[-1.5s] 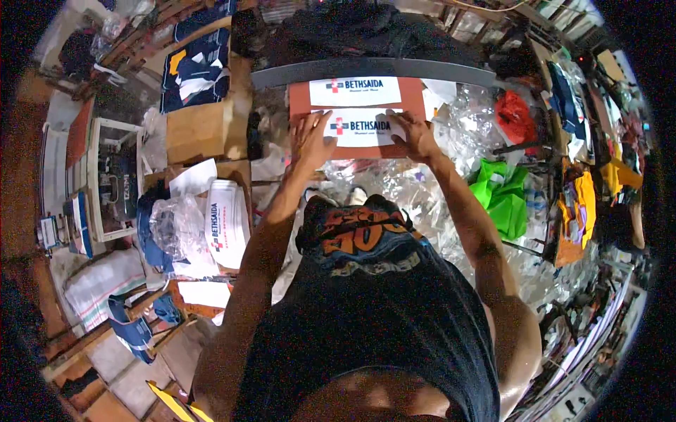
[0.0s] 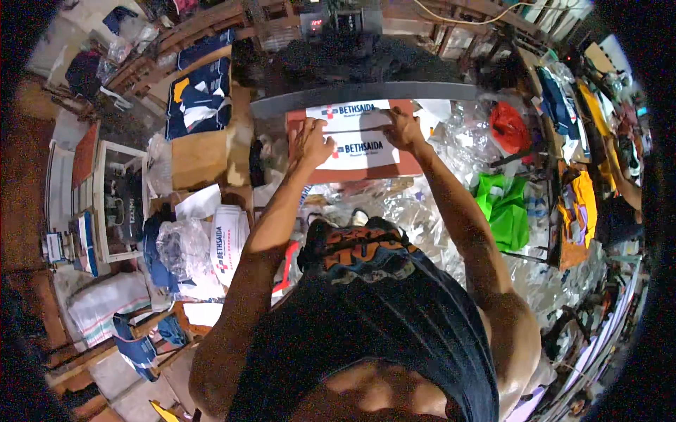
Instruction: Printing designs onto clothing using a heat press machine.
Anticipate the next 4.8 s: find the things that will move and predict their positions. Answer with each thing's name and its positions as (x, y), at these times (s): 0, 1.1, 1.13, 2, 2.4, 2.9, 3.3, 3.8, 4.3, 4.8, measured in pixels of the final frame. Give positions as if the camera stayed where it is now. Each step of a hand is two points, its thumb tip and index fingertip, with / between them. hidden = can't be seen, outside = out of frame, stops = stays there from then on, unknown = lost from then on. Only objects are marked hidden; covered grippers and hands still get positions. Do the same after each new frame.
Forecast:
left hand: (331, 139)/(326, 124) (322, 132)/(323, 114) (321, 132)/(322, 114) (321, 131)/(323, 114) (320, 132)/(319, 114) (326, 162)/(327, 135) (327, 160)/(326, 134) (326, 159)/(325, 134) (323, 163)/(321, 144) (324, 162)/(321, 144)
right hand: (386, 131)/(384, 112) (381, 128)/(381, 110) (381, 128)/(380, 110) (383, 127)/(379, 112) (383, 129)/(380, 111) (395, 151)/(387, 133) (392, 153)/(383, 135) (391, 155)/(385, 138) (396, 164)/(389, 154) (395, 162)/(388, 154)

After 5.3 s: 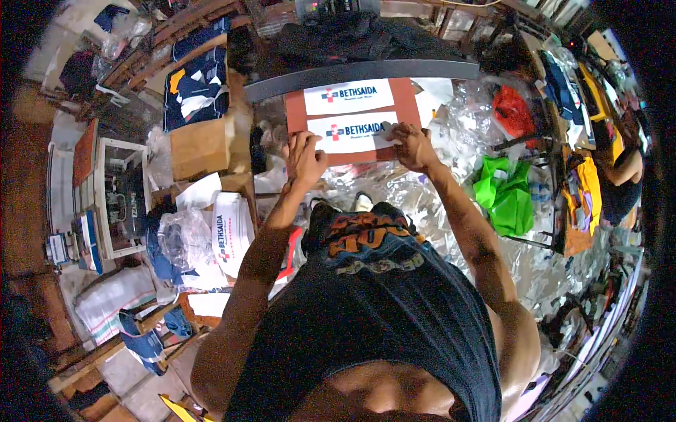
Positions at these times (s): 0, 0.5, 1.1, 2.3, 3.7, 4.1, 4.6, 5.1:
clear transfer strip with red lettering: hidden hidden hidden (358, 144) (392, 129) (360, 135) (364, 134) (371, 136)
clear transfer strip with red lettering: hidden hidden hidden (339, 149) (309, 162) (302, 165) (302, 169) (297, 171)
left hand: (320, 150)/(319, 137) (319, 152)/(319, 140) (310, 179)/(307, 169) (329, 163)/(324, 151) (318, 170)/(322, 175) (312, 176)/(315, 178) (312, 179)/(316, 182) (306, 179)/(311, 182)
right hand: (400, 150)/(391, 137) (390, 163)/(384, 151) (363, 177)/(365, 178) (349, 155)/(350, 162) (403, 131)/(405, 129) (377, 157)/(373, 152) (379, 155)/(374, 150) (363, 168)/(361, 152)

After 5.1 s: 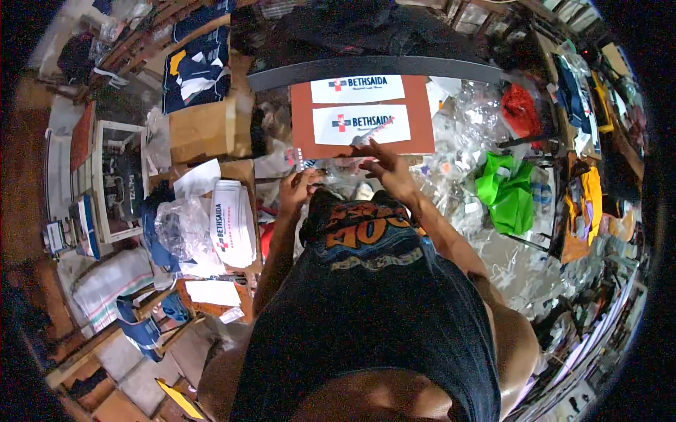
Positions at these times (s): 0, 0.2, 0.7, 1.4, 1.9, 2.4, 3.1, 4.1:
clear transfer strip with red lettering: (299, 160) (295, 161) (296, 165) (300, 157) (315, 132) (295, 156) stops
left hand: (308, 169)/(313, 172) (303, 172)/(310, 173) (305, 174)/(309, 173) (309, 168)/(312, 171) (319, 149)/(321, 145) (302, 169)/(306, 167) stops
right hand: (368, 162)/(366, 144) (369, 162)/(367, 146) (376, 155)/(372, 141) (381, 145)/(376, 130) (377, 140)/(375, 123) (371, 144)/(369, 120) (370, 140)/(368, 122) (379, 149)/(374, 134)

